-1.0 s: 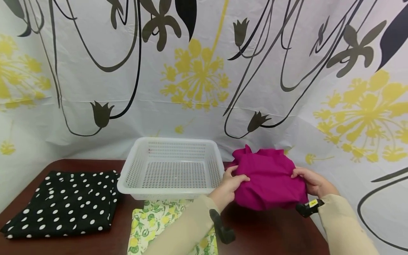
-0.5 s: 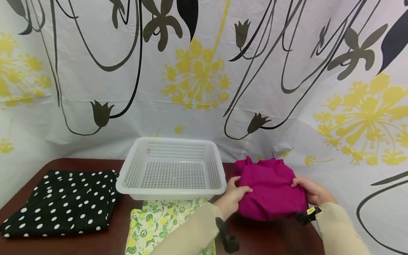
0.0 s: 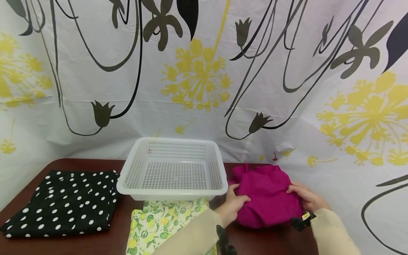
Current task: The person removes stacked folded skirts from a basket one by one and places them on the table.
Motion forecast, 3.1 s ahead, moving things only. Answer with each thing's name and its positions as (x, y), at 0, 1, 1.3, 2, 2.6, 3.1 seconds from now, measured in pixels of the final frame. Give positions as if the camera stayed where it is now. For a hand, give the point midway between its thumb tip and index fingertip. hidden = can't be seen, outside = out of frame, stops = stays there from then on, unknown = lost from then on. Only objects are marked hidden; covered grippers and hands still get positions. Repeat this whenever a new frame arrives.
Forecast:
left hand: (248, 193) (242, 198) (239, 199) (235, 202) (235, 205) (227, 205)

